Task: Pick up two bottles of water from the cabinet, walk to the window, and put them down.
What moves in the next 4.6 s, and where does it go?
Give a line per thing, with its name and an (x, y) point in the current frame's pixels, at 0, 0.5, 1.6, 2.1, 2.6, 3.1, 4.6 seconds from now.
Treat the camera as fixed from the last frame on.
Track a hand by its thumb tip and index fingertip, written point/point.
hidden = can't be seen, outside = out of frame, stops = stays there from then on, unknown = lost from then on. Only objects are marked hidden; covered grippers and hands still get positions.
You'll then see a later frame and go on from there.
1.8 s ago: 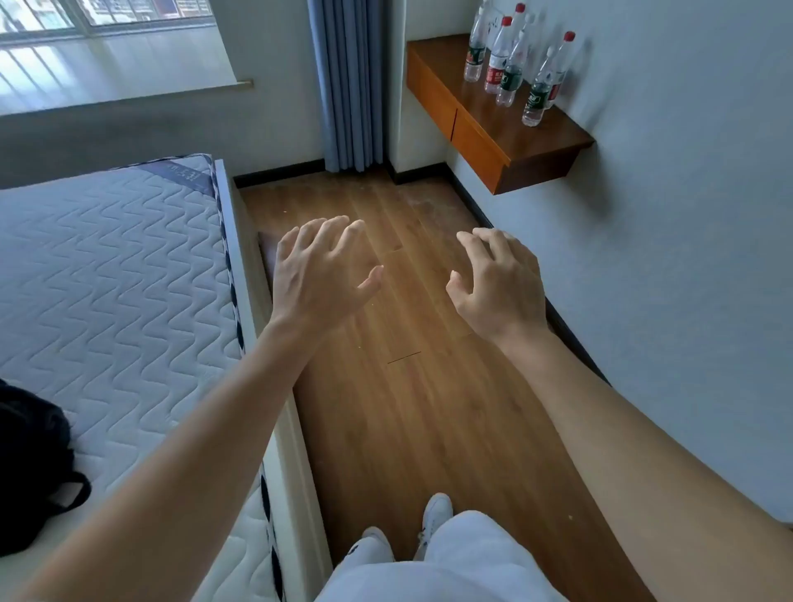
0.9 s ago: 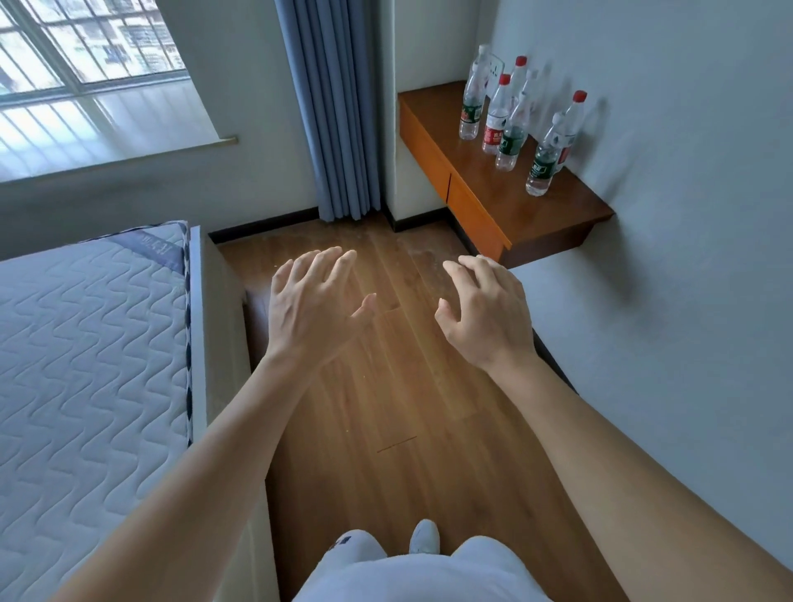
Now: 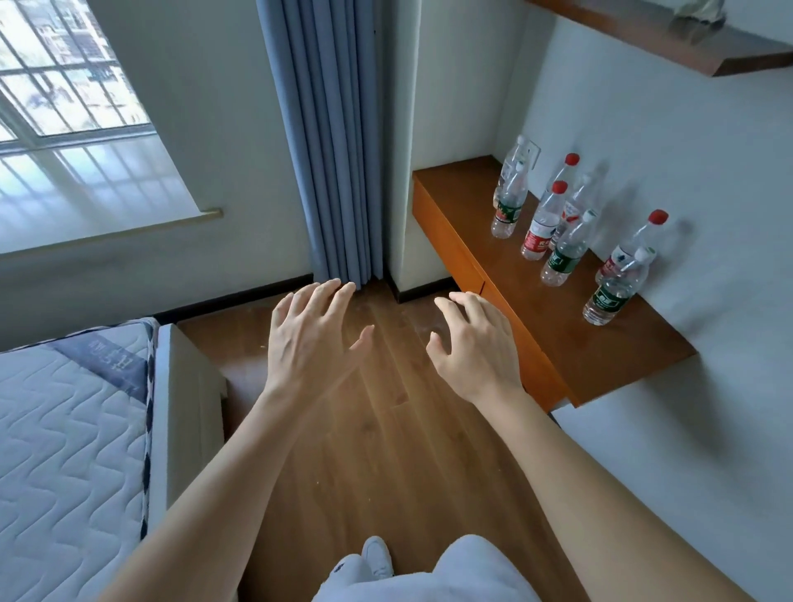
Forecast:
green-label water bottle with white and green cap: (509, 204) (509, 204) (509, 204) (509, 204) (517, 203) (519, 185) (322, 138)
red-capped water bottle with red label: (543, 222) (543, 222) (543, 222) (543, 222) (549, 223) (556, 201) (375, 125)
left hand: (366, 327)/(344, 288) (376, 241)/(363, 215) (489, 188)/(493, 174) (507, 200)/(507, 185) (521, 212)/(523, 189) (527, 185)/(525, 171) (342, 135)/(326, 126)
right hand: (436, 335)/(443, 306) (426, 256)/(433, 237) (512, 208)/(531, 202) (521, 220)/(557, 222) (530, 213)/(561, 224) (537, 192)/(570, 202) (357, 126)/(370, 120)

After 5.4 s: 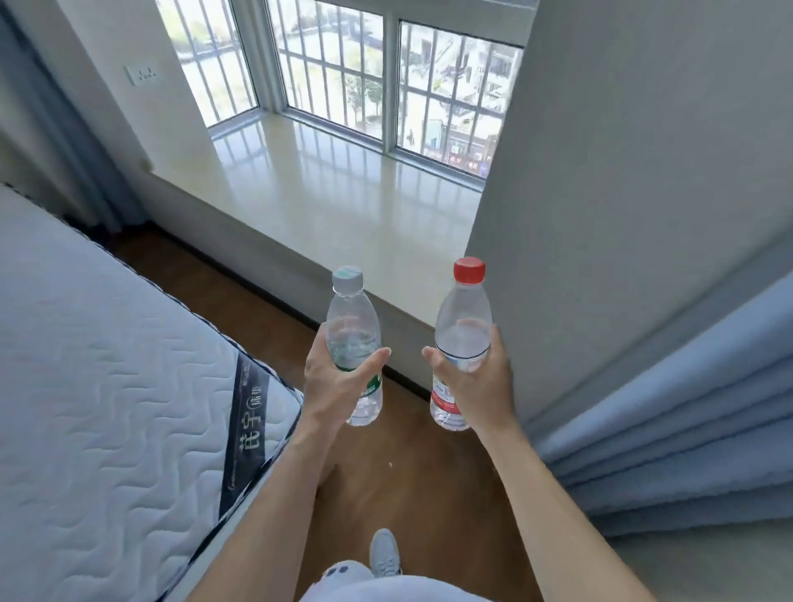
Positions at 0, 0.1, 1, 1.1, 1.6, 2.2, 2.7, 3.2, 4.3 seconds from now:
green-label water bottle with white and green cap: (354, 345) (340, 316) (261, 181) (250, 176) (172, 157) (63, 109) (61, 79) (126, 51) (239, 110)
red-capped water bottle with red label: (461, 344) (444, 312) (317, 154) (305, 147) (225, 139) (125, 94) (111, 69) (164, 45) (258, 109)
left hand: (390, 352)/(359, 325) (374, 320)/(343, 298) (283, 172)/(251, 160) (271, 167)/(241, 155) (192, 144)/(160, 137) (78, 92)/(50, 93) (78, 72)/(51, 57) (134, 40)/(125, 38) (235, 104)/(237, 100)
right hand: (424, 351)/(459, 325) (408, 320)/(443, 295) (298, 161)/(313, 150) (287, 152)/(300, 145) (209, 146)/(220, 135) (103, 92)/(117, 88) (88, 63)/(103, 61) (148, 46)/(161, 42) (247, 112)/(263, 111)

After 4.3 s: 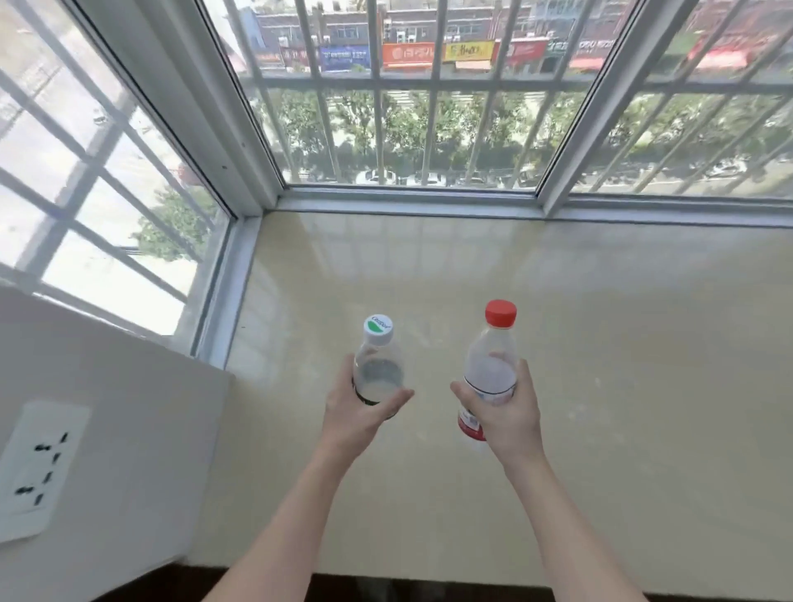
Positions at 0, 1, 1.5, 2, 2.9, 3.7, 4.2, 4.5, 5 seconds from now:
green-label water bottle with white and green cap: (379, 366) (390, 317) (393, 324) (393, 324) (393, 324) hidden hidden hidden hidden
red-capped water bottle with red label: (489, 371) (455, 316) (454, 319) (447, 327) (447, 327) hidden hidden hidden hidden
left hand: (415, 393)/(386, 362) (411, 341)/(393, 314) (392, 360)/(375, 322) (342, 326)/(326, 280) (515, 318)/(494, 207) unknown
right hand: (452, 388)/(485, 360) (428, 341)/(450, 323) (432, 352)/(455, 318) (509, 324)/(508, 283) (648, 316)/(684, 226) unknown

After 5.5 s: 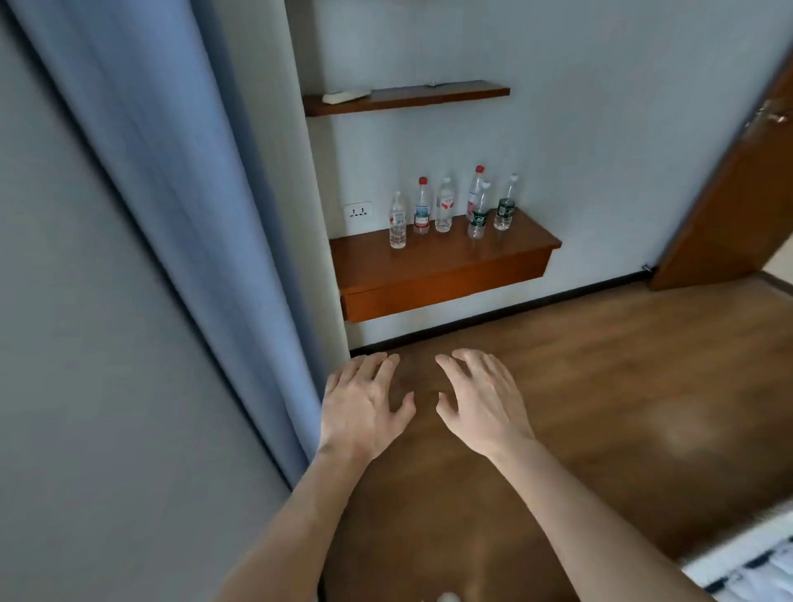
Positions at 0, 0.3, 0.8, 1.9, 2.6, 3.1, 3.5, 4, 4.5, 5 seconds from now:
clear water bottle with plain white cap: (398, 221) (398, 221) (398, 221) (398, 221) (395, 218) (393, 205) (398, 177) (384, 179) (374, 208) (443, 305)
red-capped water bottle with blue and red label: (423, 206) (423, 206) (423, 206) (423, 206) (420, 203) (420, 193) (430, 174) (413, 171) (393, 184) (420, 265)
left hand: (411, 392)/(394, 359) (444, 324)/(431, 297) (470, 243)/(458, 228) (408, 224)/(390, 218) (411, 213)/(391, 214) (408, 204)/(394, 198) (411, 174)/(397, 165) (399, 171)/(382, 169) (387, 196)/(372, 200) (438, 278)/(432, 297)
right hand: (439, 398)/(441, 359) (461, 336)/(466, 309) (486, 247)/(491, 230) (432, 213)/(437, 202) (409, 210)/(422, 206) (410, 200)/(420, 190) (419, 182)/(428, 171) (401, 179)/(407, 167) (389, 203)/(382, 183) (432, 291)/(411, 273)

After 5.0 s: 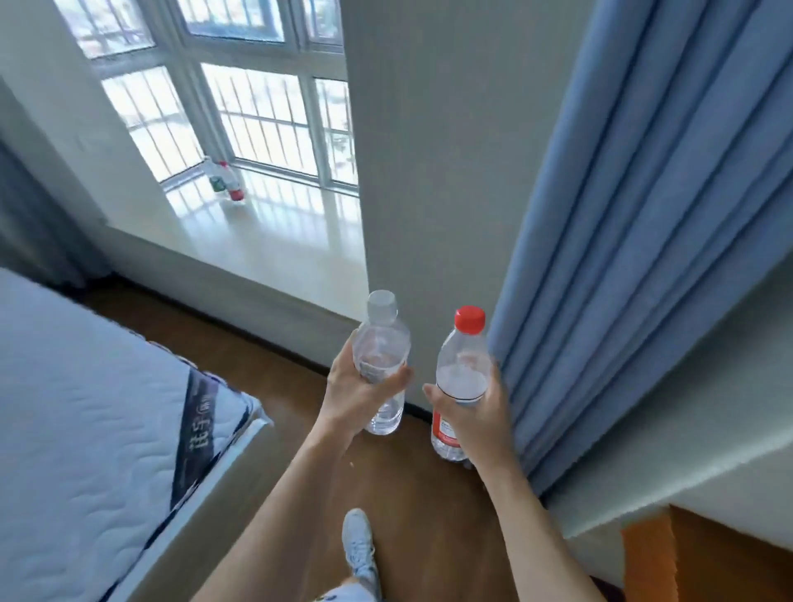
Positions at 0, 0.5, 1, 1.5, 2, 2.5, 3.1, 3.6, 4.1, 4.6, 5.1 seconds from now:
clear water bottle with plain white cap: (382, 361) (203, 288) (166, 239) (131, 188) (91, 171) (18, 157) (32, 131) (78, 109) (133, 121) (173, 161) (193, 179)
red-capped water bottle with blue and red label: (460, 382) (269, 280) (219, 230) (174, 176) (133, 165) (62, 151) (76, 134) (116, 116) (159, 128) (192, 168) (208, 181)
left hand: (415, 375)/(390, 338) (240, 294)/(214, 280) (198, 247)/(169, 238) (158, 201)/(130, 191) (117, 185)/(92, 176) (50, 173)/(27, 164) (61, 150)/(46, 138) (98, 123)/(95, 122) (145, 137)/(148, 134) (178, 174)/(184, 171) (197, 193)/(202, 187)
right hand: (425, 394)/(456, 364) (253, 299)/(277, 277) (207, 250)/(227, 235) (164, 193)/(177, 184) (126, 182)/(135, 172) (56, 165)/(65, 156) (74, 150)/(84, 141) (111, 129)/(125, 126) (155, 142)/(170, 140) (192, 185)/(202, 175) (205, 192)/(220, 192)

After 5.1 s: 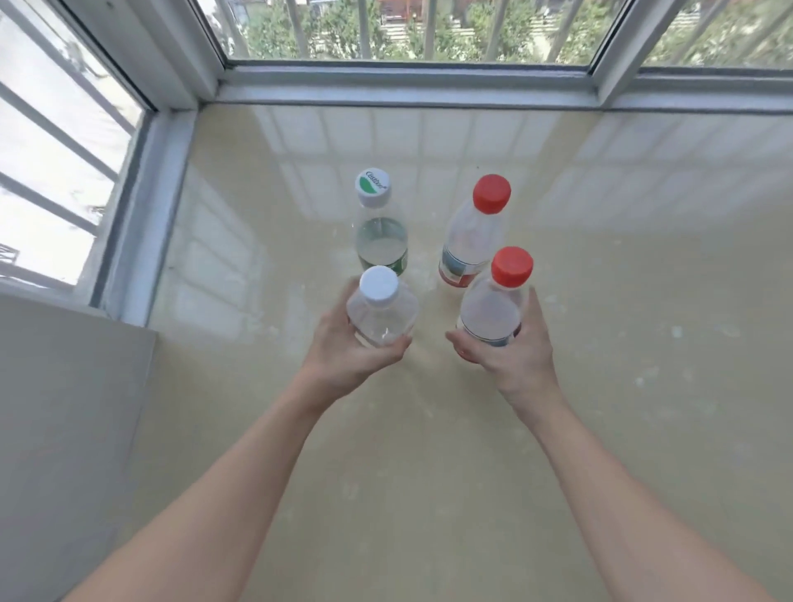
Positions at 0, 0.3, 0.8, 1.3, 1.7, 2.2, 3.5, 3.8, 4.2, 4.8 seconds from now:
clear water bottle with plain white cap: (382, 307) (383, 309) (382, 310) (385, 328) (385, 328) (385, 328) hidden hidden hidden hidden
red-capped water bottle with blue and red label: (493, 305) (494, 324) (490, 318) (497, 330) (497, 330) (497, 330) hidden hidden hidden hidden
left hand: (404, 342)/(388, 295) (405, 345)/(389, 297) (408, 348)/(383, 294) (329, 344)/(326, 276) (292, 125)/outside unknown
right hand: (448, 334)/(488, 296) (447, 346)/(479, 319) (439, 347)/(472, 317) (560, 339)/(563, 271) outside unknown

